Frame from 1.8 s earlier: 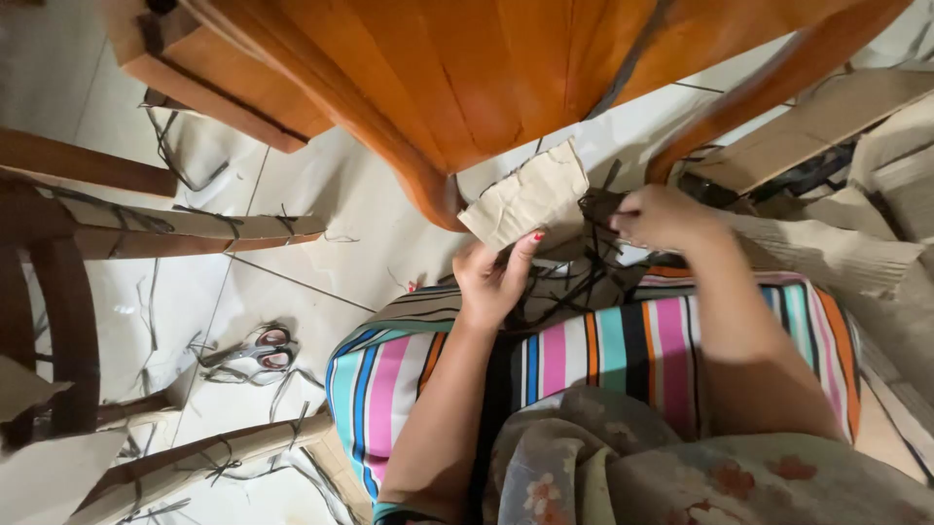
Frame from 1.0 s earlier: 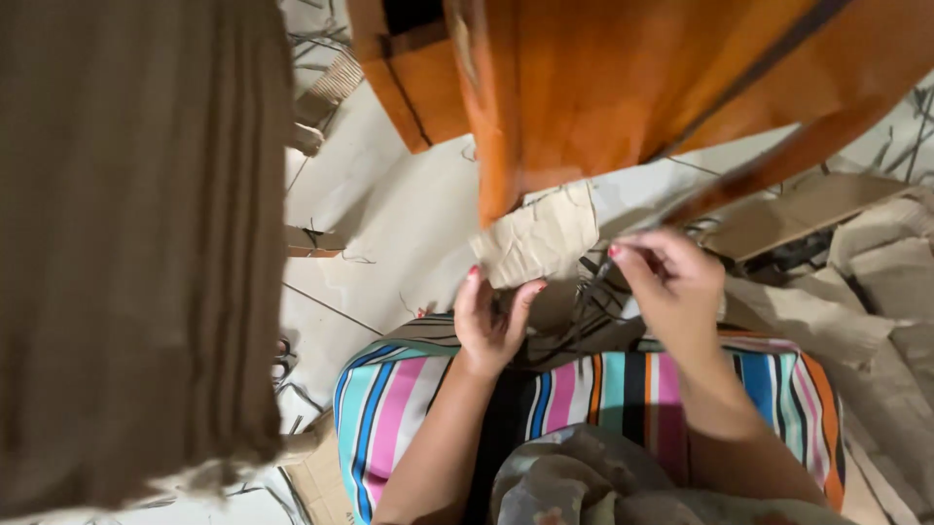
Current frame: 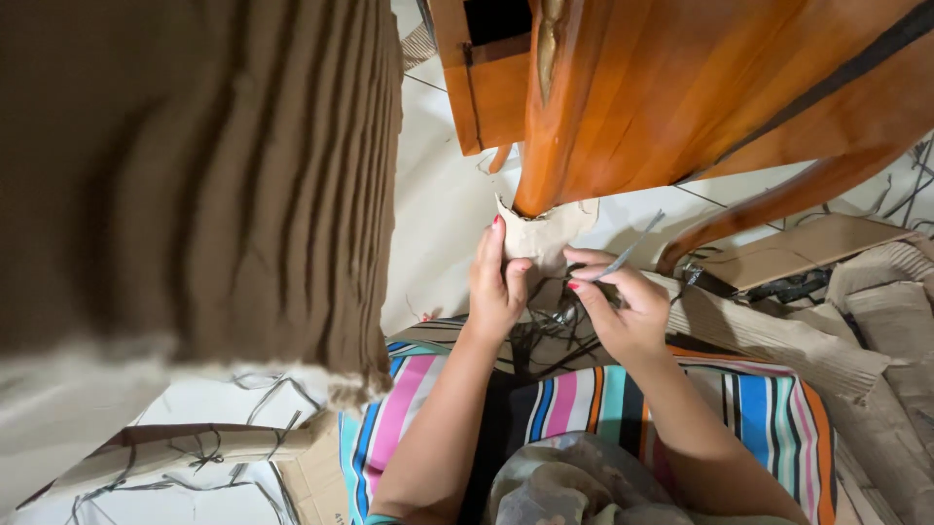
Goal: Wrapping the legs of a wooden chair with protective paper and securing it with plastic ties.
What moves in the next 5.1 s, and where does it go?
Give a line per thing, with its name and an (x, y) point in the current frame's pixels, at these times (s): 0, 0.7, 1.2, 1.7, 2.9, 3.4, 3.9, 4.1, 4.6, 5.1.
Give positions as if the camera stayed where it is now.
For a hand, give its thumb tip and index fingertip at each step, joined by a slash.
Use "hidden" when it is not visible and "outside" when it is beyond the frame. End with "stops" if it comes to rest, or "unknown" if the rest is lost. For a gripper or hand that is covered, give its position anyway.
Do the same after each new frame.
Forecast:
piece of brown corrugated paper: (543, 236) (535, 234) (524, 254) (487, 266) (471, 268) (473, 265) (457, 255) (461, 247) (484, 242) (481, 245)
black plastic tie: (620, 260) (562, 290) (528, 324) (580, 298) (729, 235) (695, 266) (703, 301) (676, 335) (560, 357) (562, 346)
orange wooden cabinet with curved legs: (693, 95) (693, 95) (693, 95) (693, 95) (641, 66) (620, 71) (603, 106) (610, 91) (652, 105) (652, 105)
left hand: (521, 265)/(496, 222) (498, 229)/(555, 236) (498, 231)/(535, 262) (430, 239)/(511, 247) (419, 266)/(492, 260) (425, 249)/(482, 264) (429, 251)/(466, 243) (422, 238)/(475, 246) (448, 216)/(507, 223) (453, 230)/(493, 211)
right hand: (573, 281)/(574, 277) (532, 321)/(535, 320) (506, 337)/(511, 339) (616, 290)/(593, 295) (733, 250)/(773, 228) (709, 258)/(731, 244) (723, 300)/(739, 289) (664, 339)/(672, 346) (594, 354)/(559, 326) (553, 280)/(536, 257)

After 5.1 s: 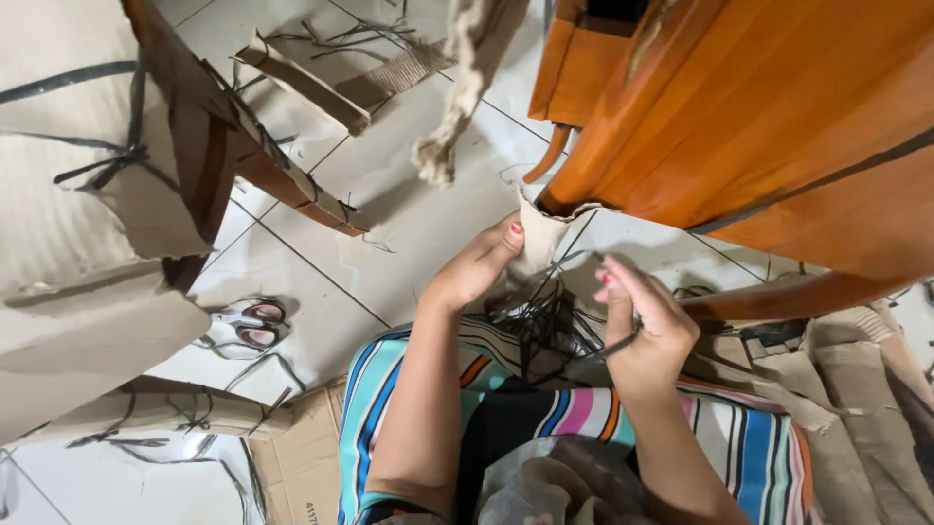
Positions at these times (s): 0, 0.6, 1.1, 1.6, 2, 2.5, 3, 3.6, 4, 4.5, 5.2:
piece of brown corrugated paper: (541, 236) (547, 229) (548, 215) (553, 211) (547, 221) (546, 219) (543, 237) (540, 239) (543, 236) (542, 234) (552, 223)
black plastic tie: (620, 343) (587, 306) (572, 264) (544, 271) (573, 298) (574, 275) (636, 251) (634, 241) (628, 231) (514, 156) (501, 232)
left hand: (524, 216)/(554, 207) (521, 215)/(558, 219) (523, 198)/(545, 242) (544, 184)/(555, 247) (523, 191)/(547, 237) (522, 194)/(544, 177) (526, 200)/(537, 149) (518, 207)/(531, 193) (533, 191)/(548, 182) (528, 187)/(547, 176) (539, 198)/(522, 193)
right hand: (616, 279)/(609, 253) (580, 244)/(581, 219) (543, 225)/(574, 225) (526, 223)/(568, 238) (552, 231)/(574, 213) (526, 221)/(547, 190) (586, 207)/(572, 199) (580, 203)/(580, 216) (586, 197)/(580, 193) (581, 202)/(566, 186) (590, 205)/(602, 205)

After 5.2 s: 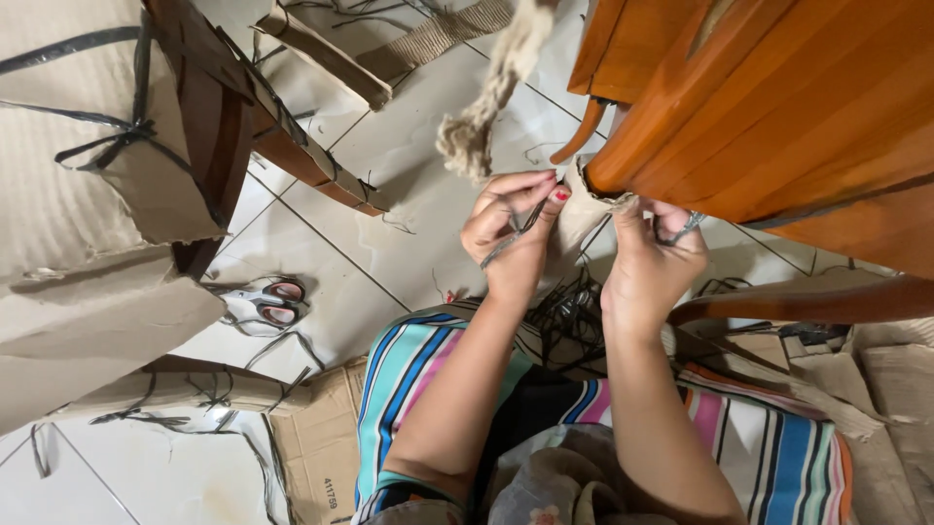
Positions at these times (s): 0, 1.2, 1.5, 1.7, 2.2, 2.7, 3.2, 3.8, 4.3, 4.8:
piece of brown corrugated paper: (581, 216) (592, 203) (601, 204) stops
black plastic tie: (525, 223) (608, 243) (603, 229) (620, 263) (603, 239) (628, 252) (616, 249) (610, 252) (606, 244) (590, 247)
left hand: (569, 189)/(551, 184) (606, 251)/(601, 256) (598, 253)/(609, 256) (624, 253)/(635, 248) (615, 234)/(600, 242) (619, 249)/(616, 244) (616, 239)/(627, 235) (615, 246)/(618, 253) (609, 260)/(629, 254) (586, 249)/(590, 230)
right hand: (624, 196)/(636, 196) (624, 219)/(619, 209) (633, 234)/(632, 213) (629, 253)/(653, 216) (644, 267)/(627, 248) (662, 261)/(630, 262) (629, 274)/(626, 260) (599, 250)/(608, 227) (609, 229)/(618, 221) (616, 221)/(611, 225)

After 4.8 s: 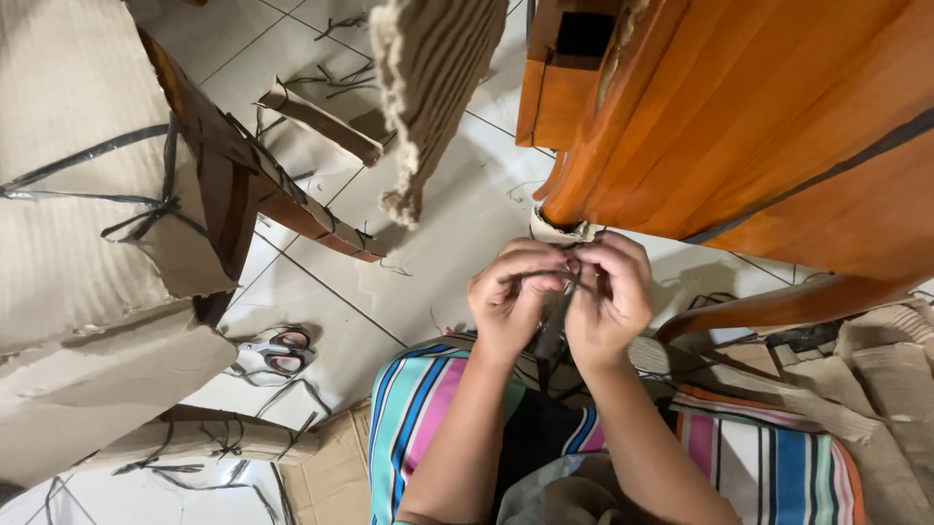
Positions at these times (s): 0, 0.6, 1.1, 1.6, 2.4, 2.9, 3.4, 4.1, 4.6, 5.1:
black plastic tie: (563, 276) (563, 306) (558, 283) (555, 272) (563, 284) (568, 281) (571, 248) (570, 255) (573, 259) (558, 251)
left hand: (558, 277)/(560, 261) (568, 303)/(575, 298) (534, 265)/(537, 238) (553, 241)/(549, 245) (566, 250)/(561, 256) (567, 258)/(568, 258) (567, 242)/(567, 254) (557, 248)/(558, 258) (577, 253)/(577, 249) (561, 283)/(550, 254)
right hand: (585, 250)/(581, 254) (552, 278)/(548, 289) (544, 278)/(550, 289) (546, 281)/(547, 292) (557, 292)/(550, 301) (570, 288)/(546, 296) (592, 242)/(592, 253) (583, 274)/(573, 280) (583, 271)/(577, 274) (566, 272)/(554, 277)

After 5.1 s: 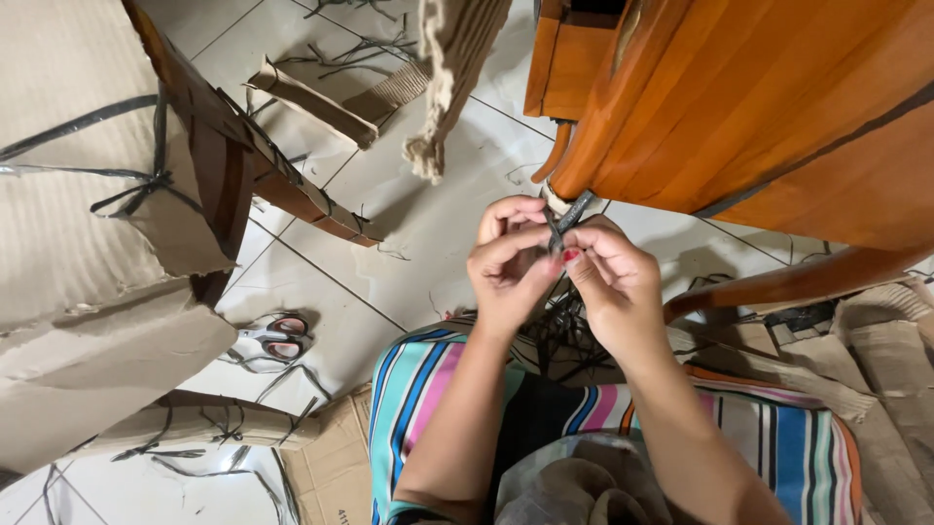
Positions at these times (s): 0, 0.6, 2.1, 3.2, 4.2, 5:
black plastic tie: (560, 226) (544, 237) (544, 216) (527, 222) (574, 228) (553, 220)
left hand: (564, 259)/(553, 229) (510, 254)/(525, 257) (469, 202)/(481, 191) (538, 212)/(538, 226) (558, 228)/(560, 223) (545, 213)/(549, 202)
right hand: (568, 248)/(556, 254) (576, 241)/(566, 241) (576, 216)/(631, 258) (570, 212)/(616, 252) (594, 244)/(587, 250) (566, 219)/(557, 232)

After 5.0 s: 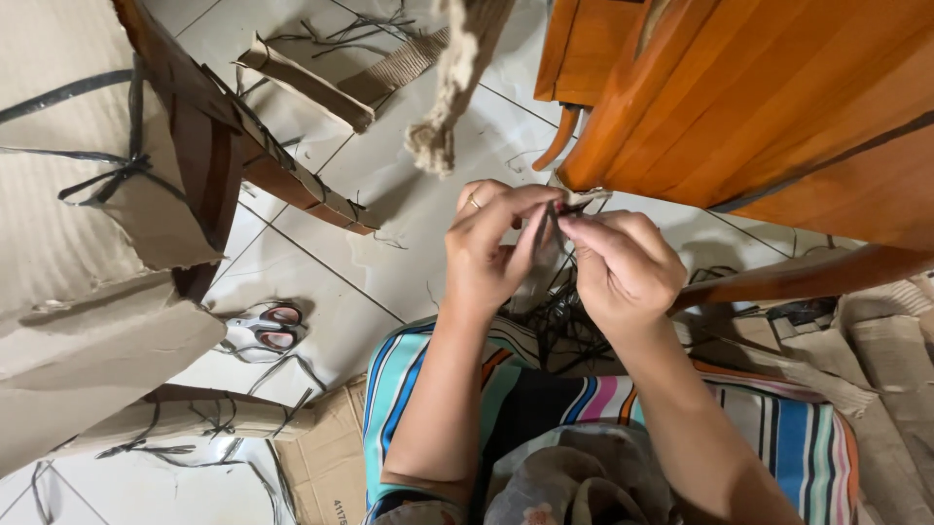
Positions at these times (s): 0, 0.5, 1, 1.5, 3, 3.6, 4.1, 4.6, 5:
left hand: (553, 206)/(558, 194) (553, 221)/(525, 176) (545, 218)/(548, 220) (552, 227)/(545, 224) (599, 431)/(595, 426) (594, 420)/(595, 416) (598, 424)/(591, 420) (589, 420)/(580, 419) (602, 371)/(587, 375)
right hand: (575, 212)/(565, 226) (579, 207)/(567, 208) (566, 213)/(561, 220) (557, 218)/(555, 216) (595, 321)/(588, 312) (577, 307)/(561, 294) (599, 334)/(587, 330) (555, 316)/(558, 294) (620, 290)/(616, 279)

